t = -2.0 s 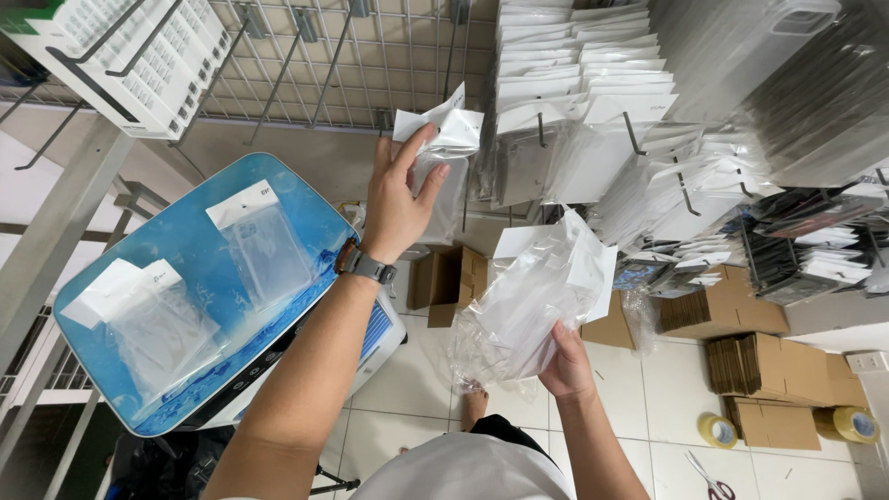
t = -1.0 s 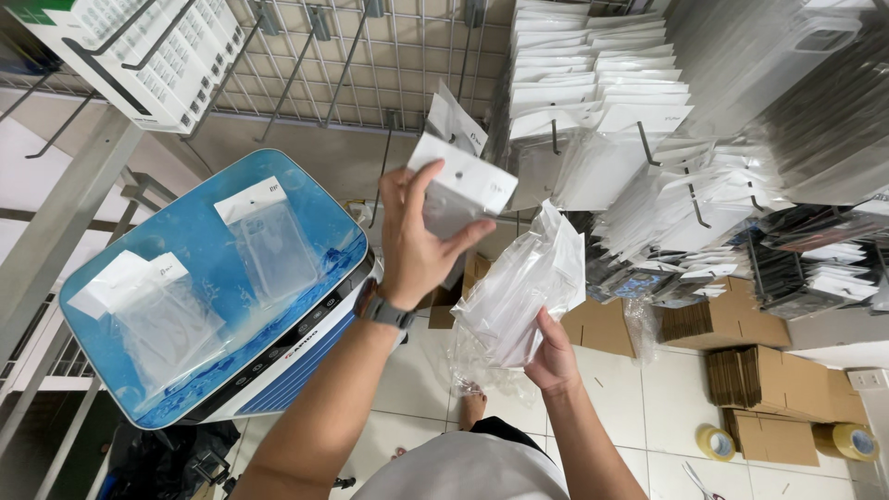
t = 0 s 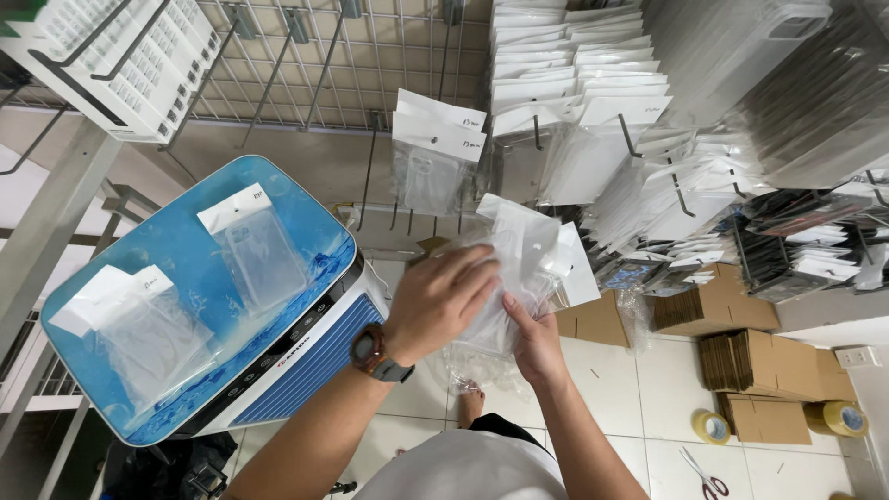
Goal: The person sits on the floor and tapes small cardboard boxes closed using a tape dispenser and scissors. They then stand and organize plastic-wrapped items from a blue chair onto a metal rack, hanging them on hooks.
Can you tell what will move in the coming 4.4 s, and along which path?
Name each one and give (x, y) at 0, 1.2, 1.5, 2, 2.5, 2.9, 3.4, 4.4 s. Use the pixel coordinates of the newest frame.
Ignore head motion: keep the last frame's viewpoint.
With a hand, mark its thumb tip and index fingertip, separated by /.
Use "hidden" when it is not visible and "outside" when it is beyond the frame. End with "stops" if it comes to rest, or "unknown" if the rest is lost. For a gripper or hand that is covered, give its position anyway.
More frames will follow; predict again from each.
first bundle of packaged clear phone cases: (521, 271) (476, 313) (477, 310) (498, 299) (515, 281) (525, 271) (527, 289) (519, 245)
clear phone case packet with white header: hidden (504, 251) (462, 212) (492, 231) (427, 163) (435, 152) hidden hidden
clear phone case packet with white header: hidden hidden hidden hidden hidden (483, 230) (434, 168) hidden
left hand: (493, 283)/(487, 264) (493, 243)/(494, 240) (448, 189)/(452, 185) (470, 233)/(492, 209) (446, 174)/(423, 125) (474, 210)/(464, 194) (425, 170)/(404, 132) (429, 177)/(420, 137)
right hand: (511, 300)/(513, 279) (482, 333)/(477, 311) (486, 327)/(478, 311) (515, 321)/(489, 304) (532, 306)/(531, 285) (524, 296)/(527, 273) (538, 296)/(516, 278) (521, 282)/(513, 260)

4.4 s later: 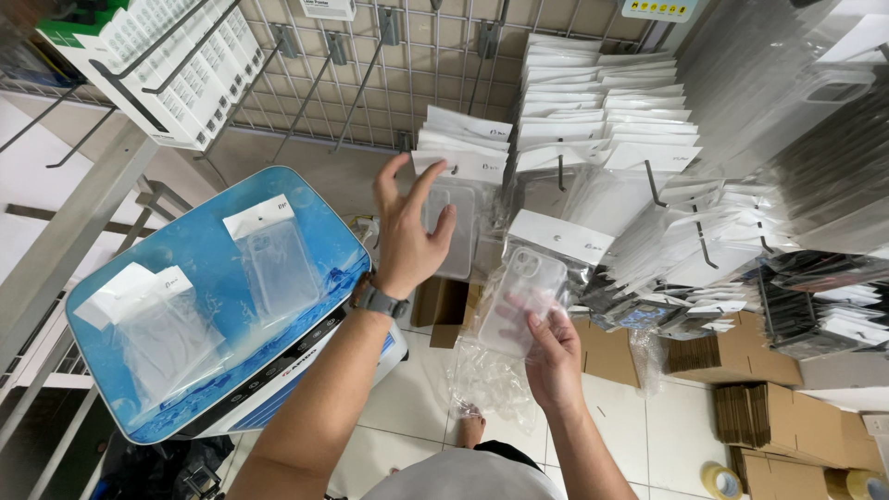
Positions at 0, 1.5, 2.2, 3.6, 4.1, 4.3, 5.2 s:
first bundle of packaged clear phone cases: (535, 281) (462, 192) (462, 192) hidden hidden hidden hidden
second bundle of packaged clear phone cases: (156, 331) (163, 329) (449, 301) (535, 297) (522, 272) (494, 264) (456, 212)
left hand: (451, 208)/(446, 169) (202, 326)/(104, 309) (362, 300)/(344, 252) (457, 223)/(450, 179) (531, 289)/(495, 235) (504, 276)/(468, 209) (457, 207)/(451, 180)
right hand: (534, 318)/(528, 294) (357, 361)/(352, 329) (447, 319)/(447, 302) (549, 299)/(516, 281) (490, 319)/(550, 266) (497, 313)/(546, 268) (485, 307)/(527, 262)

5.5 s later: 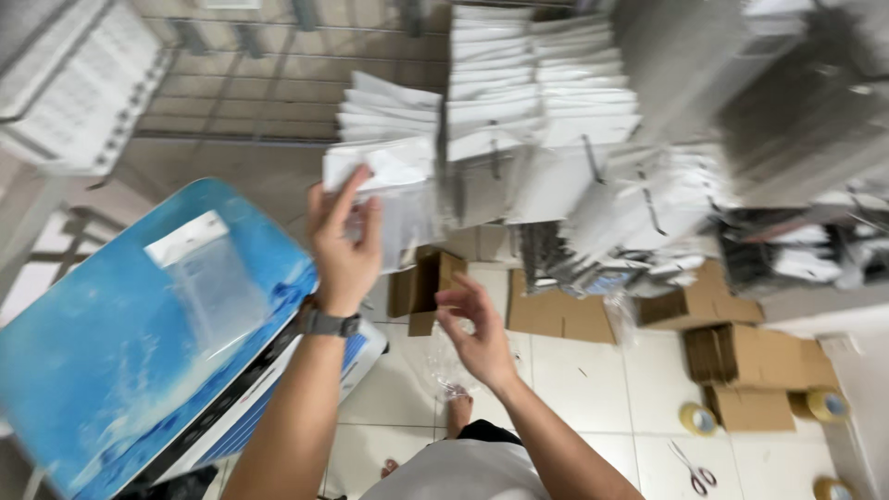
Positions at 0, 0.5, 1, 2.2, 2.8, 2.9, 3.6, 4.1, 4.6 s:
second bundle of packaged clear phone cases: (386, 194) (397, 128) (397, 128) hidden hidden hidden hidden hidden hidden
left hand: (378, 203)/(370, 172) (383, 139)/(344, 117) (372, 372)/(370, 359) outside outside outside outside outside outside
right hand: (440, 314)/(455, 273) (435, 333)/(444, 297) (366, 442)/(363, 408) outside/(464, 495) outside outside outside outside outside

